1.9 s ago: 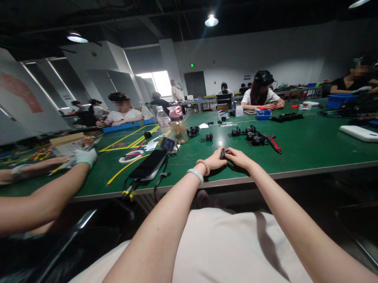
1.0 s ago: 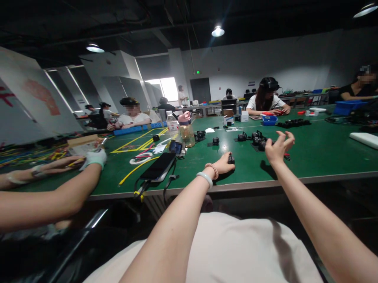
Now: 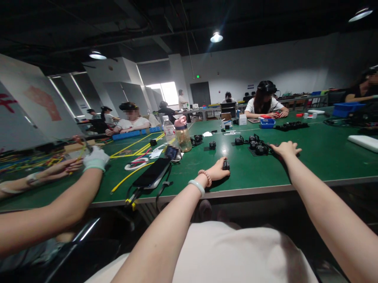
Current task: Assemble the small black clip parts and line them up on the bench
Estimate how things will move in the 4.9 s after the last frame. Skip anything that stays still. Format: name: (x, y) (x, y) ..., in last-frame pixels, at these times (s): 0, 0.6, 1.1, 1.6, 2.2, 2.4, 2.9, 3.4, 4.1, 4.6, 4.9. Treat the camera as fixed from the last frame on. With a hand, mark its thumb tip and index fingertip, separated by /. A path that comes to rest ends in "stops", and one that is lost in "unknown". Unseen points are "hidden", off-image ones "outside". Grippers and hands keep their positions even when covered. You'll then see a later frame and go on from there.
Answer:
red-handled adjustable wrench: (276, 151) (277, 150) (288, 151) (277, 153) (260, 156) (257, 158) (255, 160) (248, 162) (246, 165) (243, 165) (240, 166)
left hand: (230, 174)/(228, 158) (230, 173)/(229, 158) (230, 173)/(229, 159) (225, 166)/(222, 155) (223, 163)/(224, 154) (222, 161)/(225, 154) (224, 153)/(230, 156) (222, 154)/(229, 158) (225, 158)/(232, 160) (223, 158)/(232, 159) (221, 159)/(228, 158)
right hand: (272, 145)/(282, 147) (272, 147)/(279, 147) (288, 141)/(288, 145) unknown

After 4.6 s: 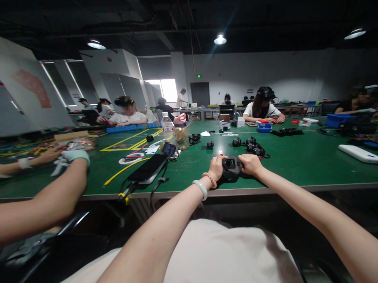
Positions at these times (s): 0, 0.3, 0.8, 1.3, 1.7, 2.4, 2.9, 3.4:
small black clip part: (228, 164) (226, 163) (221, 159) (220, 157) (217, 156) (224, 162) (223, 161) hidden
left hand: (221, 158)/(229, 160) (219, 158)/(225, 158) (213, 155)/(220, 154) (211, 152)/(219, 151) (210, 153)/(215, 151) (220, 156)/(225, 157) (218, 157)/(224, 157) unknown
right hand: (241, 164)/(241, 163) (238, 166)/(238, 163) (234, 165)/(234, 164) (233, 164)/(232, 162) (235, 163)/(235, 161) (241, 161)/(241, 159) stops

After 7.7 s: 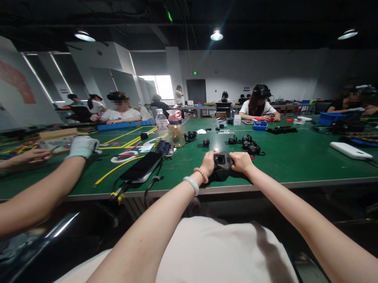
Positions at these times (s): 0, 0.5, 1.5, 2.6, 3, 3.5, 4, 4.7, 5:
red-handled adjustable wrench: (233, 161) (233, 160) (237, 158) (236, 161) (234, 160) (233, 160) (233, 159) (235, 160) (241, 156)
small black clip part: (220, 159) (220, 155) (214, 153) (218, 159) (219, 159) (220, 157) (220, 153) (216, 152) (213, 156)
left hand: (214, 153)/(219, 155) (213, 152)/(219, 150) (207, 148)/(214, 148) (213, 152)/(219, 155) (214, 152)/(219, 155) (213, 154)/(219, 153) (212, 150)/(219, 150) (208, 147)/(216, 147) (208, 148)/(215, 151)
right hand: (231, 163)/(232, 160) (231, 162)/(230, 160) (235, 160)/(234, 158) (235, 162)/(235, 159) (233, 162)/(233, 159) (231, 162)/(231, 159) (231, 161)/(230, 159) (233, 161)/(232, 158) (239, 158)/(239, 155)

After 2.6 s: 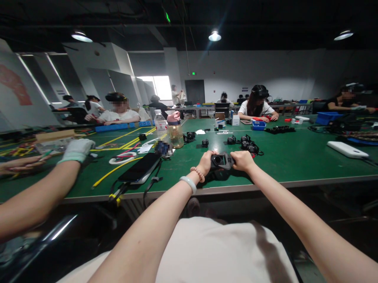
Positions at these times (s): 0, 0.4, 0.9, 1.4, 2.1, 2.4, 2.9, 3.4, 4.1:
left hand: (212, 152)/(218, 155) (213, 153)/(218, 155) (212, 154)/(218, 153) (211, 150)/(218, 150) (207, 148)/(214, 147) (207, 149)/(214, 151) (214, 152)/(219, 156) stops

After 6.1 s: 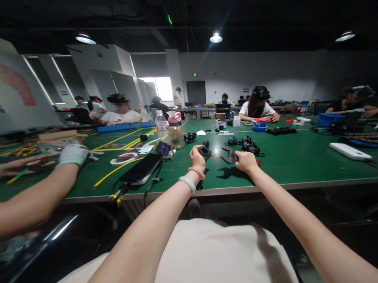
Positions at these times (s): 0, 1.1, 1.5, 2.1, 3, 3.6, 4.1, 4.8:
red-handled adjustable wrench: (239, 159) (237, 162) (235, 162) (234, 163) (235, 162) (241, 158) (256, 153) (253, 162)
small black clip part: (204, 152) (215, 162) (220, 162) (219, 163) hidden (216, 160) (210, 157) (212, 160)
left hand: (198, 148)/(204, 146) (214, 154)/(219, 156) (217, 154)/(222, 157) (214, 155)/(220, 157) unknown
right hand: (237, 160)/(237, 158) (236, 163)/(236, 160) (234, 164)/(234, 160) (232, 165)/(232, 162) (234, 164)/(234, 160) (239, 160)/(239, 157) (251, 153)/(252, 152) (239, 164)/(248, 164)

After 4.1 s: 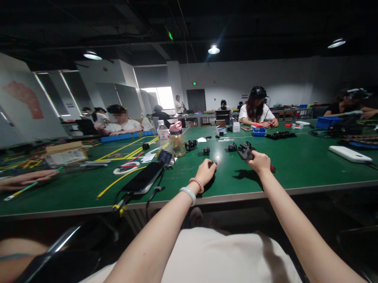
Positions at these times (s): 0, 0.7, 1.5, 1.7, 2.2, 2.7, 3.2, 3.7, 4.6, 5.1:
red-handled adjustable wrench: (256, 159) (254, 168) (264, 170) (265, 170) (268, 170) (272, 171) stops
small black clip part: (211, 164) (213, 167) (211, 168) (215, 169) (218, 170) (218, 171) (222, 168) stops
left hand: (216, 164)/(214, 164) (220, 170)/(214, 165) (220, 175)/(210, 166) (220, 177)/(214, 169) (219, 176)/(219, 172) (220, 176)/(219, 171) (225, 172)/(223, 170) stops
right hand: (251, 159)/(252, 157) (240, 170)/(250, 170) (257, 163)/(260, 165) (259, 165)/(261, 165) (260, 161)/(263, 165) (265, 161)/(266, 166) (236, 166)/(235, 164) (230, 173)/(226, 165) stops

